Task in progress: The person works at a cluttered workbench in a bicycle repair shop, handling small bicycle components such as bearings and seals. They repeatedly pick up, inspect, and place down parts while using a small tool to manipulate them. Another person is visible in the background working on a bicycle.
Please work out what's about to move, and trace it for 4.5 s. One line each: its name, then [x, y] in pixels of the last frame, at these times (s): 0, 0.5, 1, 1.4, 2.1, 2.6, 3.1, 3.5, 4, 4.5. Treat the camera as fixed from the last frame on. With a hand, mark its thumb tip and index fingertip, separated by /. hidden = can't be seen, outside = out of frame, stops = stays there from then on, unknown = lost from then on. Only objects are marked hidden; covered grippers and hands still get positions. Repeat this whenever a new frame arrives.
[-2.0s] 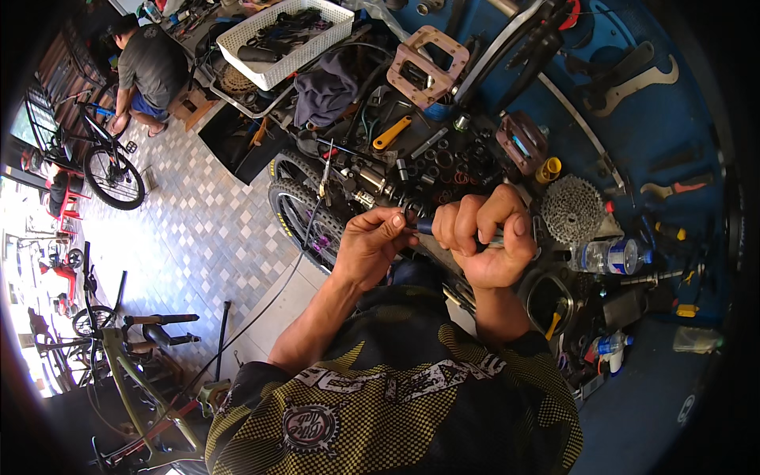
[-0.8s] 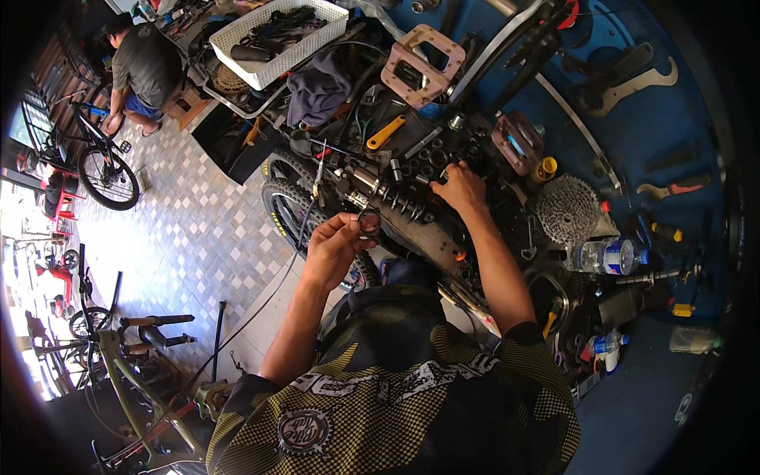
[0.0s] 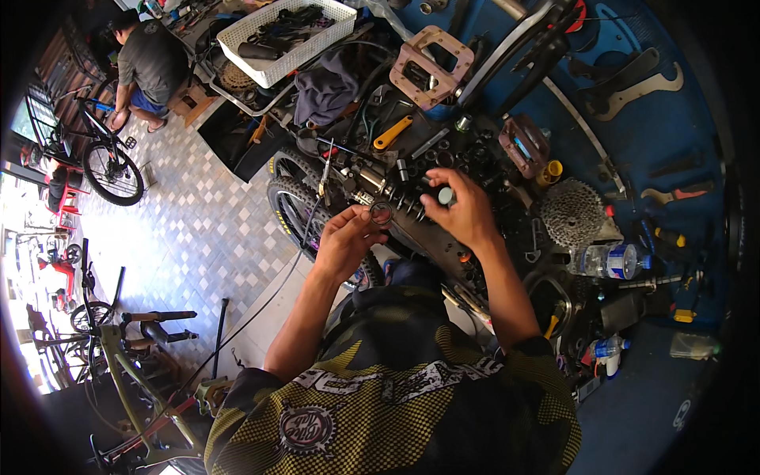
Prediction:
grease syringe with pale green plunger: [445, 197] [407, 224] [418, 209] [412, 202] [426, 204] [427, 209] [491, 222] [515, 239] [518, 244] [516, 246]
small steel ball bearing: [381, 213] [384, 210] [380, 214] [382, 215] [385, 203] [386, 212] [412, 200] hidden hidden hidden
thin rubber bearing seal: [423, 190] [385, 210] [380, 214] [382, 210] [385, 203] [386, 212] hidden hidden hidden hidden
left hand: [363, 213]/[373, 212] [366, 213]/[377, 210] [368, 215]/[376, 213] [374, 210]/[377, 214] [386, 211]/[387, 220] [367, 210]/[377, 217] [409, 201]/[413, 201] [444, 158]/[452, 147] [436, 170]/[442, 165] [445, 160]/[446, 145]
right hand: [427, 198]/[434, 174] [389, 228]/[393, 196] [389, 217]/[394, 199] [388, 211]/[395, 206] [397, 213]/[402, 213] [404, 213]/[402, 221] [470, 217]/[464, 221] [497, 230]/[491, 232] [501, 235]/[495, 235] [499, 239]/[495, 240]

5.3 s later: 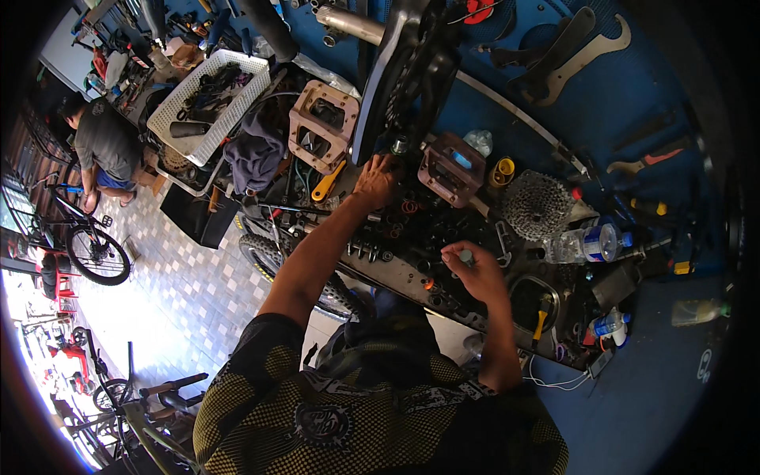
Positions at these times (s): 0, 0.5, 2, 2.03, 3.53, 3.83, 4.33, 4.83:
grease syringe with pale green plunger: [467, 256] [454, 257] hidden hidden [465, 234] [469, 253] [494, 246] [499, 246]
left hand: [393, 190]/[397, 173] [392, 192]/[397, 178] [359, 207]/[360, 210] [354, 211]/[357, 213] [372, 236]/[371, 228] [413, 207]/[416, 198] [369, 188]/[369, 183] [371, 188]/[367, 185]
right hand: [446, 257]/[446, 253] [436, 258]/[436, 253] [413, 202]/[419, 199] [412, 200]/[419, 197] [450, 227]/[450, 223] [455, 246]/[455, 241] [482, 233]/[480, 224] [486, 237]/[489, 229]

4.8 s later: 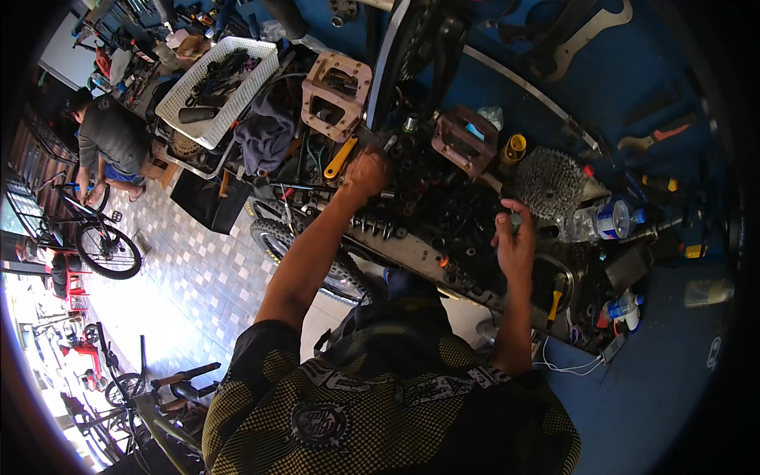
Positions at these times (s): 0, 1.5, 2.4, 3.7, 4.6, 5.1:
grease syringe with pale green plunger: [514, 221] [264, 296] [316, 298] [353, 308] [370, 323] [507, 251]
small steel ball bearing: hidden [286, 270] [273, 285] [315, 278] [325, 279] [336, 275]
left hand: [384, 167]/[381, 164] [285, 287]/[282, 273] [268, 298]/[270, 286] [302, 290]/[316, 281] [312, 291]/[325, 281] [321, 287]/[335, 276]
right hand: [501, 212]/[504, 205] [311, 308]/[270, 282] [449, 242]/[312, 306] [446, 315]/[380, 313] [447, 330]/[389, 330] [563, 282]/[487, 228]

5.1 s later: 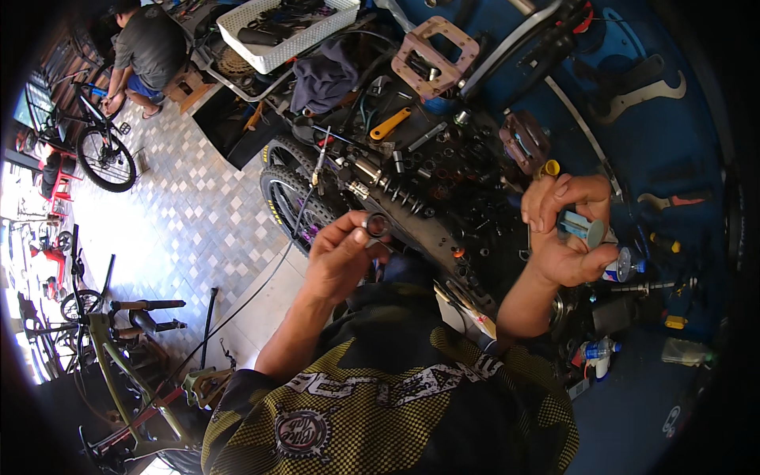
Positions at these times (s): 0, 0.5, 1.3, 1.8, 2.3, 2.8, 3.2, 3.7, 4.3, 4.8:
grease syringe with pale green plunger: [575, 226] [475, 187] [452, 164] [459, 173] [471, 163] [451, 174] [453, 176] [459, 165] [466, 161] [454, 165]
small steel ball bearing: [376, 224] [356, 222] [345, 223] stops
left hand: [357, 233]/[373, 226] [342, 229]/[351, 224] [334, 229]/[342, 226] stops
right hand: [617, 259]/[559, 204] [466, 190]/[469, 182] [442, 173]/[454, 164] [450, 183]/[453, 171] [456, 168]/[461, 163] [444, 183]/[448, 173] [445, 184]/[450, 177] [450, 176]/[447, 168] [449, 167]/[448, 158] [446, 172]/[452, 170]

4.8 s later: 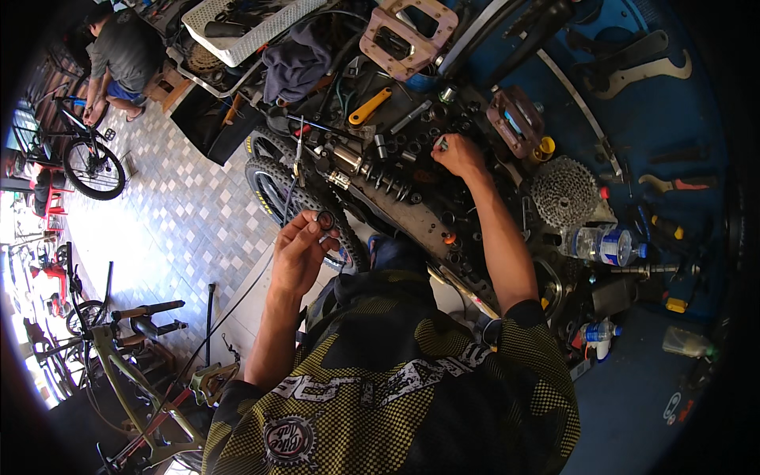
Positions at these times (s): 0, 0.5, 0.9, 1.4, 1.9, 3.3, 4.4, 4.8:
grease syringe with pale green plunger: [442, 145] [437, 148] [459, 137] [428, 182] [389, 208] [376, 205] [381, 237] [418, 223]
small steel ball bearing: [325, 220] [337, 217] [336, 216] [349, 206] [340, 208] [340, 203] [335, 213] [316, 221]
thin rubber bearing seal: hidden hidden hidden [387, 185] [340, 209] [340, 203] hidden hidden
left hand: [311, 224]/[318, 222] [321, 222]/[329, 218] [321, 221]/[331, 216] [332, 210]/[344, 205] [326, 215]/[336, 206] [332, 211]/[338, 205] [315, 208]/[337, 211] [299, 215]/[310, 212]
right hand: [434, 152]/[440, 151] [430, 159]/[437, 151] [442, 144]/[447, 142] [389, 193]/[393, 179] [351, 212]/[355, 197] [346, 216]/[354, 212] [360, 219]/[352, 207] [371, 231]/[368, 192]

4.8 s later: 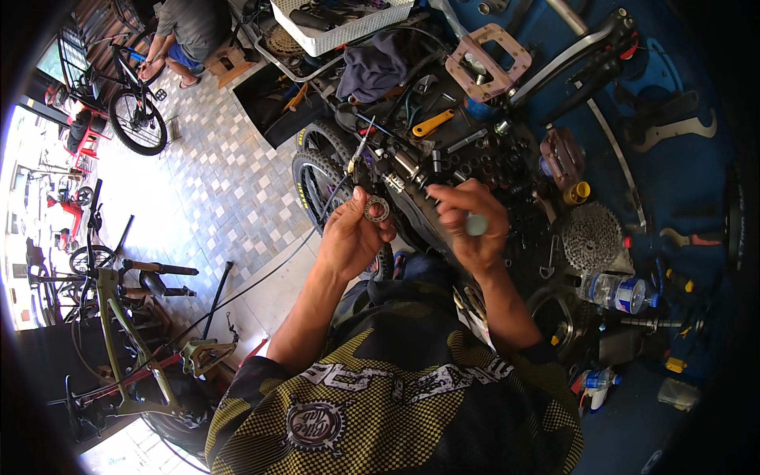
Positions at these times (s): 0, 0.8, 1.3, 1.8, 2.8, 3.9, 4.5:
grease syringe with pale green plunger: [474, 224] [471, 227] [476, 224] [458, 225] [514, 175] [471, 195] [442, 199]
small steel ball bearing: [376, 209] [401, 213] [407, 217] [408, 215] [382, 210] [397, 211] [401, 208]
thin rubber bearing seal: hidden hidden hidden hidden hidden [426, 199] [401, 207]
left hand: [362, 200]/[373, 200] [387, 219]/[398, 211] [390, 223]/[400, 215] [392, 220]/[403, 214] [365, 210]/[374, 211] [382, 216]/[391, 211] [388, 212]/[395, 206]
right hand: [433, 223]/[435, 190] [565, 215]/[488, 223] [562, 218]/[494, 216] [533, 221]/[474, 231] [505, 176]/[505, 171] [438, 196]/[438, 199] [410, 205]/[413, 206]

